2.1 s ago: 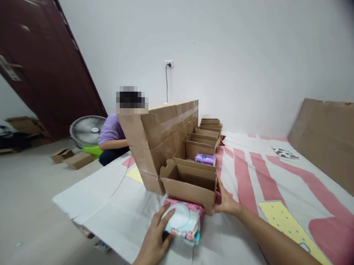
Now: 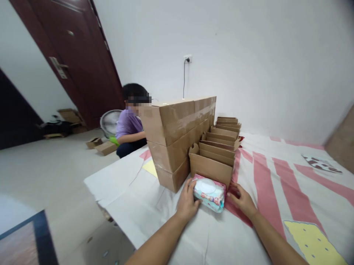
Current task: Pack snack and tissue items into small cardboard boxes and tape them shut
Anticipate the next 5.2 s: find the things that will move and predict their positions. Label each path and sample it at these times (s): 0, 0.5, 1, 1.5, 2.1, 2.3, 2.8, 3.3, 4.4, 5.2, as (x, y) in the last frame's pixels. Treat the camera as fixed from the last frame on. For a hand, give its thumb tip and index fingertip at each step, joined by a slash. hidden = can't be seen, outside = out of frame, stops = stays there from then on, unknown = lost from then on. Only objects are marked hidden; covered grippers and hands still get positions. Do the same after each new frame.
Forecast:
pink and teal wet wipes pack: (209, 193) (208, 191) (206, 191) (209, 190) (212, 185) stops
small cardboard box with flaps: hidden hidden hidden (132, 192) (132, 192) (132, 192) (141, 202) (198, 259) outside outside
left hand: (197, 200)/(196, 181) (198, 197)/(200, 185) (201, 199)/(205, 193) (207, 215)/(212, 195) (211, 218)/(215, 203) (188, 208)/(195, 202) (146, 189)/(144, 177) outside/(204, 222) (197, 246)/(205, 230) (196, 248)/(200, 220)
right hand: (228, 193)/(228, 183) (228, 193)/(229, 184) (228, 192)/(231, 182) (229, 192)/(231, 184) (231, 190)/(232, 185) (231, 190)/(232, 185) (232, 190)/(231, 186) (234, 205)/(231, 199) outside outside/(281, 239)

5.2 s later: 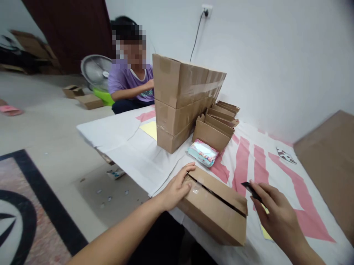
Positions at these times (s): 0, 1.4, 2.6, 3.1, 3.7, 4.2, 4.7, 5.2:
small cardboard box with flaps: (213, 206) (211, 210) (211, 207) (215, 212) (215, 205) (218, 209) (224, 223) (224, 228)
green and black utility knife: (256, 194) (235, 194) (265, 247) (265, 247) (265, 247) (265, 247) (265, 247) hidden
left hand: (191, 183)/(196, 169) (191, 184)/(196, 168) (192, 183)/(197, 169) (196, 186)/(202, 172) (200, 186)/(203, 172) (198, 187)/(198, 167) (184, 221)/(199, 230) (194, 236)/(209, 234)
right hand: (256, 198)/(250, 182) (207, 191)/(202, 183) (228, 189)/(217, 187) (228, 196)/(223, 203) (255, 264)/(251, 263) (259, 264)/(253, 264) (277, 262)/(271, 250) outside/(240, 239)

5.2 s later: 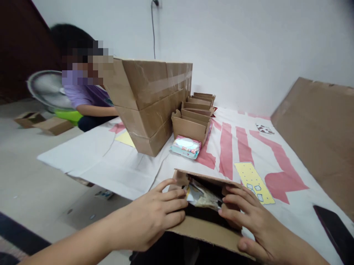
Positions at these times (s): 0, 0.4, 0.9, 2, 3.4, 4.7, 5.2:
small cardboard box with flaps: (206, 210) (207, 204) (205, 205) (202, 209) (206, 203) (206, 203) (216, 208)
white and yellow snack pouch: (204, 197) (204, 197) (204, 197) (202, 200) (201, 112) (247, 150) (245, 176)
left hand: (175, 227)/(189, 221) (173, 215)/(178, 207) unknown
right hand: (237, 250)/(220, 215) (236, 233)/(240, 210) (241, 244)/(235, 184) (236, 249)/(227, 192) (209, 112)/(207, 115) (253, 157)/(249, 152) (246, 189)/(241, 184)

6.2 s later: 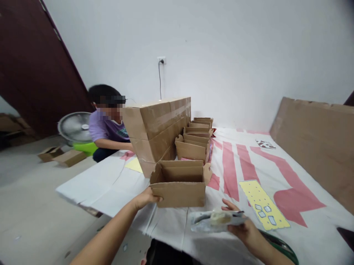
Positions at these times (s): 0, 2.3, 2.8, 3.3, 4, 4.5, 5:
small cardboard box with flaps: (179, 184) (183, 173) (184, 169) (185, 170) (183, 169) (185, 162) (188, 156)
white and yellow snack pouch: (218, 221) (183, 201) (183, 201) (184, 201) (180, 191) (181, 181) (183, 172)
left hand: (162, 200)/(166, 190) (170, 191)/(167, 181) (172, 187)/(168, 179) (168, 198)/(167, 191) (177, 204)/(180, 187) (178, 192)/(180, 177) (182, 181)/(183, 167)

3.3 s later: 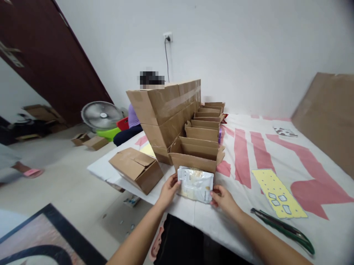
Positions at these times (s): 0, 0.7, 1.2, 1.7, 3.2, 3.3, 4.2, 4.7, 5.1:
small cardboard box with flaps: (196, 156) (194, 155) (195, 148) (199, 143) stops
white and yellow snack pouch: (195, 184) (192, 175) (192, 166) (194, 157) stops
small taped cardboard box: (136, 169) (136, 169) (136, 169) (136, 169) (170, 182) (178, 188) (214, 211) (214, 210) (214, 213)
green and black utility knife: (285, 230) (285, 230) (285, 230) (285, 230) (285, 230) (285, 230) (285, 230) (285, 230) (277, 225)
left hand: (180, 180)/(179, 175) (188, 186)/(191, 171) (189, 176)/(191, 162) (193, 166)/(194, 153) (165, 162)/(156, 165) (173, 166)/(163, 168) unknown
right hand: (211, 191)/(212, 189) (209, 192)/(209, 185) (209, 191)/(209, 186) (209, 192)/(208, 187) (212, 187)/(210, 185) (216, 184)/(213, 181) (202, 238)/(195, 201) (204, 233)/(202, 190) (246, 204)/(243, 188)

